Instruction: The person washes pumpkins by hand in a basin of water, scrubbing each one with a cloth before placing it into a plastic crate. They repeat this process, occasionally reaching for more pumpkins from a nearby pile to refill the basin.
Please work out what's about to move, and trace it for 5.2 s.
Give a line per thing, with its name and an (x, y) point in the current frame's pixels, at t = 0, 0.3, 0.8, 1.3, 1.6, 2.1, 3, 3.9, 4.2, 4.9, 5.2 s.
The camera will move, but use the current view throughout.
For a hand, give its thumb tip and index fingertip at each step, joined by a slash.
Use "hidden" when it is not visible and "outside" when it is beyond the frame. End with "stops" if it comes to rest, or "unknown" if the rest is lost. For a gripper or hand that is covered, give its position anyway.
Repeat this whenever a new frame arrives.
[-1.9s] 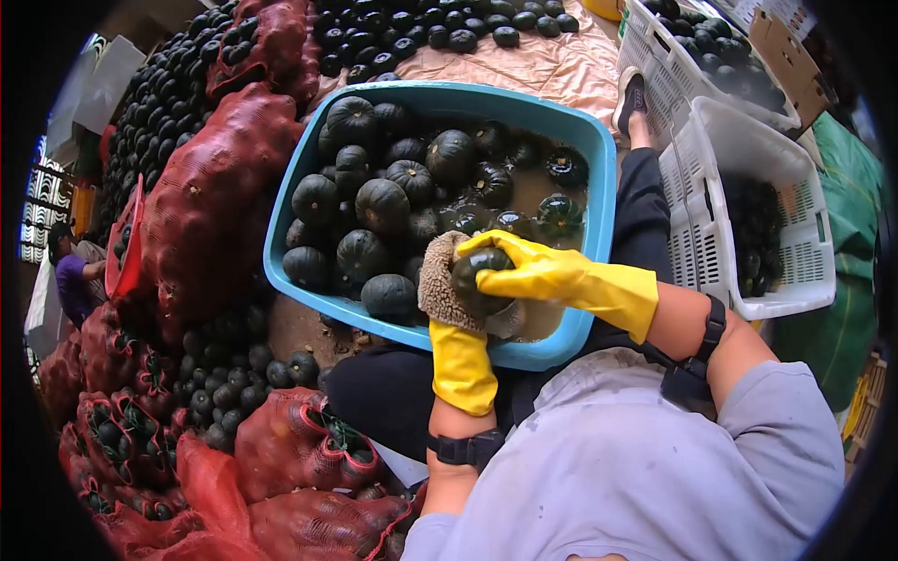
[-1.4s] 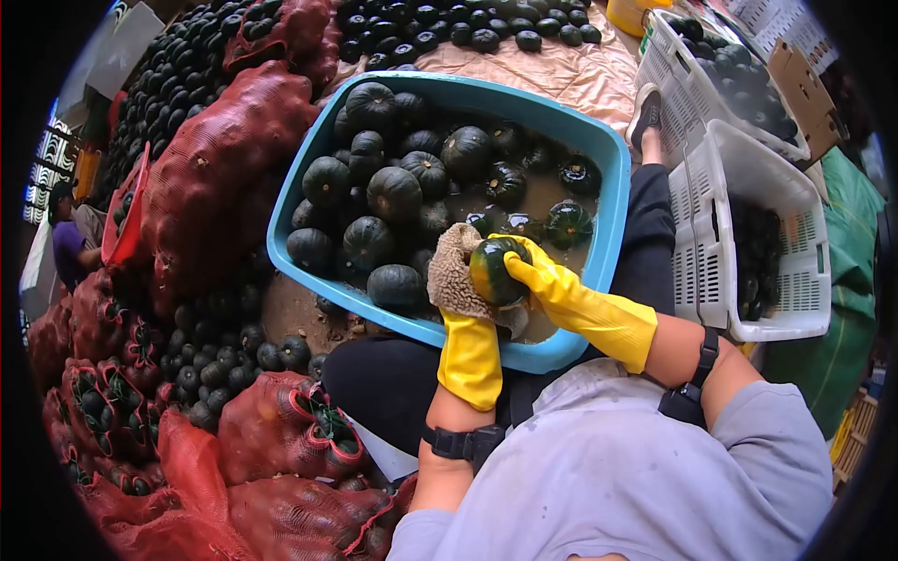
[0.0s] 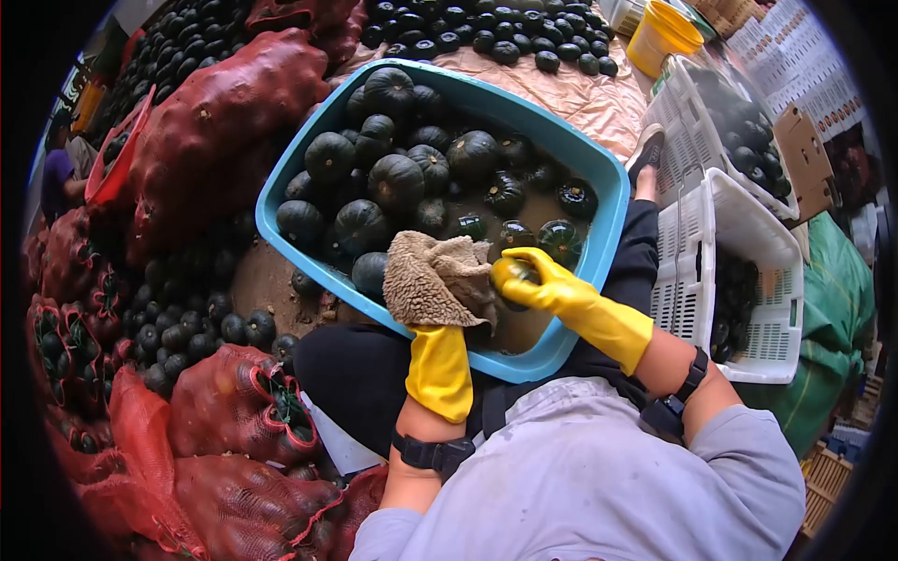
beige scrubbing cloth: (435, 279) (435, 275) (441, 271) (446, 272) (445, 277) (465, 251) (450, 277) (448, 282) (446, 279) (461, 282) (450, 271)
small green pumpkin with yellow patch: (515, 278) (522, 268) (536, 248) (810, 263) hidden hidden hidden hidden hidden hidden hidden
dark green pumpkin: (515, 236) (515, 236) (515, 236) (515, 236) (508, 259) (495, 298) (473, 268) (476, 275) (477, 273) (472, 243) (502, 278)
left hand: (462, 246)/(462, 250) (421, 234)/(452, 231) (417, 229)/(444, 227) (423, 230)/(449, 227) (411, 238)/(431, 240) (514, 239)/(505, 233) (499, 254)/(488, 235) (482, 248)/(478, 238) (497, 262)/(479, 238) (497, 245)/(471, 217) (493, 276)/(483, 247)
right hand: (514, 289)/(501, 256) (476, 278)/(479, 254) (558, 215)/(526, 221) (756, 220)/(738, 178) (497, 281)/(492, 259) (484, 310)/(490, 262) (465, 266)/(466, 237) (484, 284)/(482, 237) (480, 294)/(476, 234) (473, 244)/(490, 207) (532, 240)/(492, 248)

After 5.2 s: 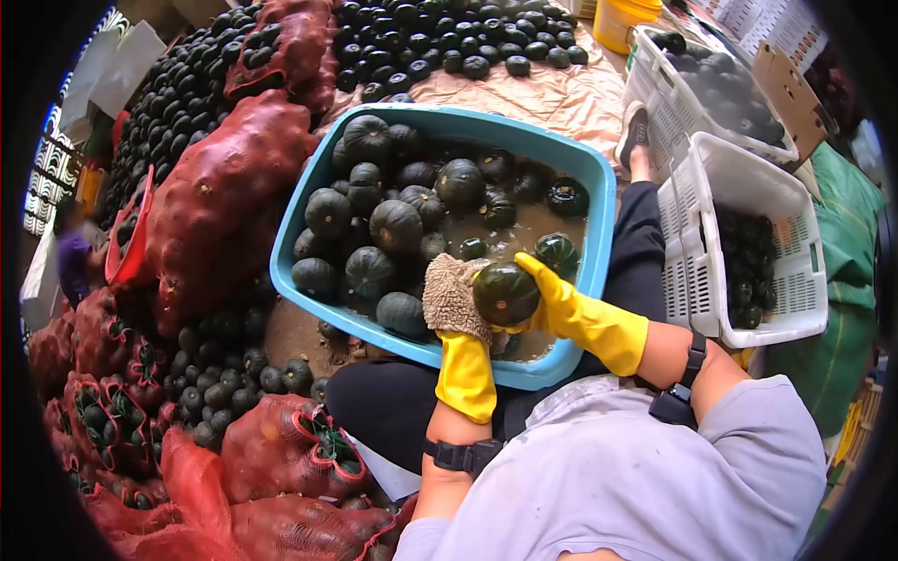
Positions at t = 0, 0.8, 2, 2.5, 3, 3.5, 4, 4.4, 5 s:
beige scrubbing cloth: (453, 296) (420, 312) (475, 290) (448, 296) (448, 302) (453, 303) (456, 303) (454, 301) (446, 303)
dark green pumpkin: (473, 250) (458, 248) (494, 235) (492, 294) (480, 272) (488, 275) (487, 271) (493, 294) hidden
left hand: (495, 293)/(479, 268) (411, 277)/(402, 276) (507, 264)/(488, 235) (509, 274)/(487, 258) (484, 265)/(466, 248) (499, 278)/(477, 250) (504, 270)/(479, 247) (484, 261)/(472, 256) (440, 265)/(446, 266)
right hand: (519, 254)/(486, 268) (472, 266)/(459, 245) (480, 256)/(492, 218) (485, 271)/(478, 245) (477, 283)/(482, 241) (485, 295)/(485, 244) (496, 268)/(501, 227) (490, 284)/(486, 258) (494, 212)/(480, 185)

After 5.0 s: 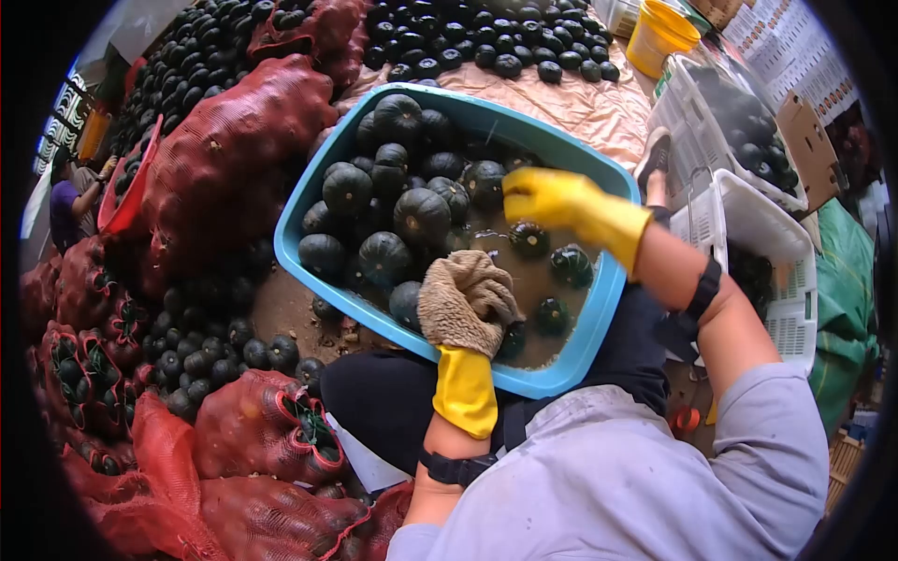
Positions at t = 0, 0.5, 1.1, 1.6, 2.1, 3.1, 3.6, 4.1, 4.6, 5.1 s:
beige scrubbing cloth: (466, 300) (462, 283) (475, 297) (480, 301) (474, 300) (480, 288) (496, 300) (490, 296) (483, 301) (470, 302)
dark green pumpkin: (528, 238) (516, 270) (513, 263) (508, 262) (513, 286) hidden hidden hidden hidden hidden
dark green pumpkin: (570, 265) hidden hidden hidden hidden (553, 285) (507, 245) (500, 291) (502, 283) (502, 296)
left hand: (465, 261)/(472, 263) (493, 254)/(488, 253) (539, 287)/(496, 239) (521, 274)/(495, 249) (526, 287)/(508, 258) (466, 247)/(495, 247) (543, 275)/(523, 238) (547, 290)/(521, 240) (534, 294)/(506, 250) (509, 280)/(499, 260)
right hand: (524, 214)/(512, 185) (505, 290)/(495, 251) (507, 273)/(507, 237) (509, 264)/(512, 224) (510, 305)/(509, 249) (537, 297)/(544, 275) (501, 256)/(516, 219) (503, 285)/(493, 253) (511, 301)/(505, 250) (511, 316)/(509, 254)

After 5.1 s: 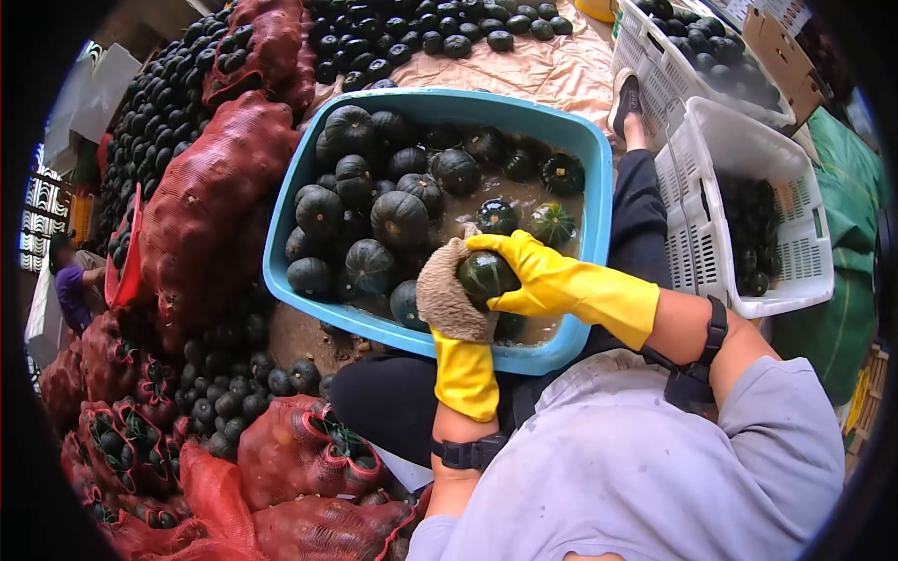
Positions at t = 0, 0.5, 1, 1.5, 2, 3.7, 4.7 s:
beige scrubbing cloth: (448, 293) (458, 292) (465, 280) (457, 274) (475, 285) (459, 290) (480, 283)
dark green pumpkin: (485, 278) (639, 176) hidden hidden hidden hidden hidden
dark green pumpkin: (495, 217) (495, 217) (496, 213) (480, 265) (489, 256) (471, 72) hidden
green striped pumpkin: hidden (542, 277) (542, 277) (542, 277) (542, 277) (542, 277) (475, 212)
left hand: (482, 263)/(468, 244) (430, 254)/(468, 242) (454, 243)/(470, 238) (485, 237)/(478, 216) (533, 250)/(502, 219) (448, 252)/(485, 245) (535, 248)/(500, 214)
right hand: (492, 298)/(478, 235) (663, 177)/(643, 157) (489, 238)/(479, 199) (468, 265)/(466, 231) (481, 254)/(479, 221) (498, 81)/(467, 99) (457, 238)/(457, 200)

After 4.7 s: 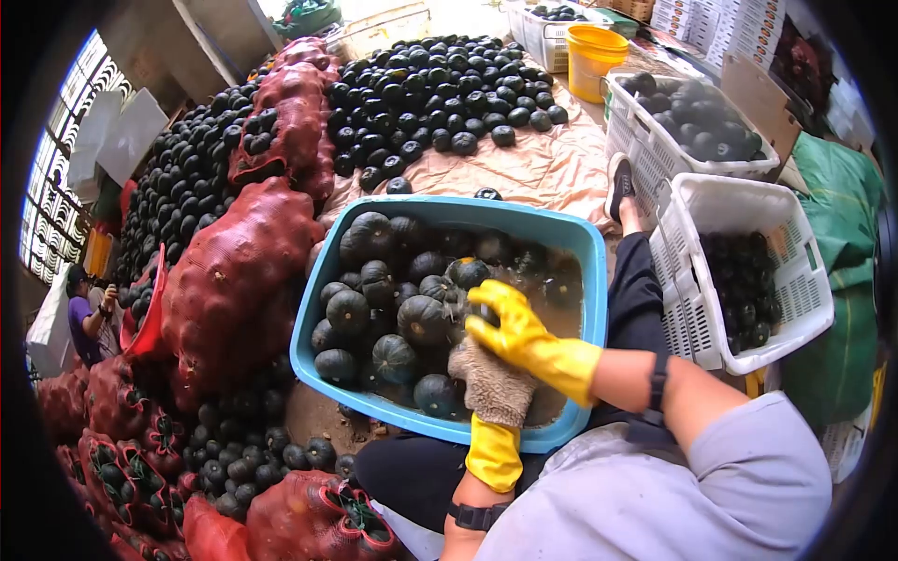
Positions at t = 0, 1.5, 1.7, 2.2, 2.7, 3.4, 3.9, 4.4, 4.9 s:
beige scrubbing cloth: (491, 376) (461, 389) (470, 391) (474, 386) (467, 383) (471, 378) (479, 381) (479, 380) (478, 390)
green striped pumpkin: (485, 314) (488, 369) (479, 355) (478, 347) (531, 378) hidden hidden hidden hidden
dark green pumpkin: hidden hidden hidden hidden hidden (541, 377) (493, 347) (492, 378) (487, 354)
left hand: (538, 344)/(508, 317) (524, 375)/(488, 342) (510, 361)/(474, 340) (508, 349)/(469, 330) (467, 353)/(483, 341) (454, 347)/(488, 343) (513, 345)/(497, 330) (533, 364)/(498, 327) (516, 360)/(478, 338)
right hand: (471, 338)/(470, 305) (492, 385)/(484, 336) (482, 363)/(484, 322) (478, 353)/(486, 308) (544, 325)/(508, 352) (541, 389)/(531, 358) (479, 356)/(477, 327) (479, 369)/(477, 346) (492, 349)/(488, 311)

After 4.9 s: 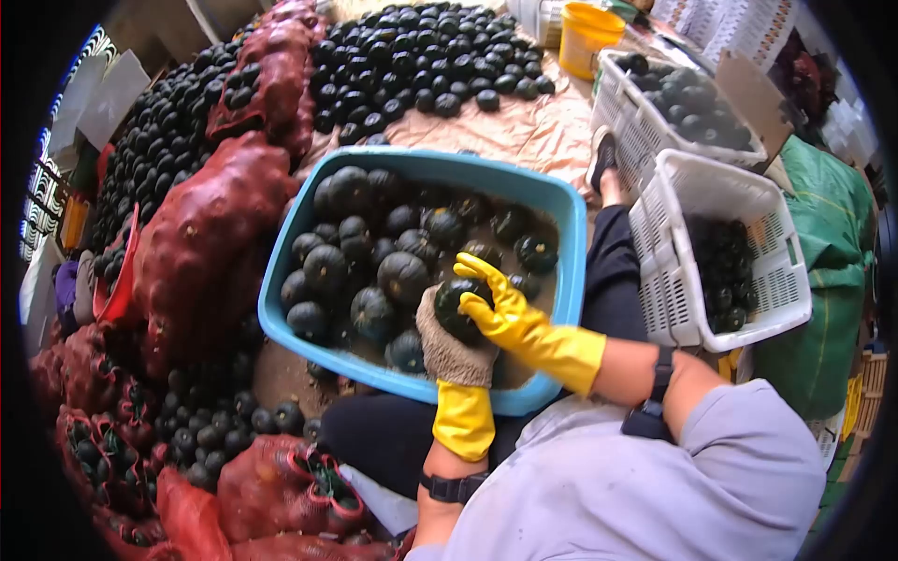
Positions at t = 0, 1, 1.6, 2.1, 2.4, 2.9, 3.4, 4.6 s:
beige scrubbing cloth: (452, 345) (443, 341) (434, 337) (439, 331) (442, 327) (451, 340) (435, 342) (432, 341)
dark green pumpkin: (462, 307) (470, 322) (507, 262) hidden hidden hidden hidden hidden
green and yellow mottled pumpkin: (478, 258) (478, 258) (478, 258) (478, 264) (472, 283) (459, 292) (455, 333) (465, 325)
left hand: (491, 315)/(454, 290) (472, 307)/(458, 292) (409, 306)/(459, 299) (413, 306)/(456, 299) (439, 291)/(461, 290) (490, 312)/(464, 283) (447, 301)/(456, 283) (482, 320)/(456, 304)
right hand: (467, 302)/(464, 262) (466, 318)/(463, 291) (508, 225)/(492, 248) (460, 289)/(455, 275) (464, 303)/(453, 270) (449, 317)/(450, 279) (439, 328)/(426, 301) (467, 326)/(458, 298)

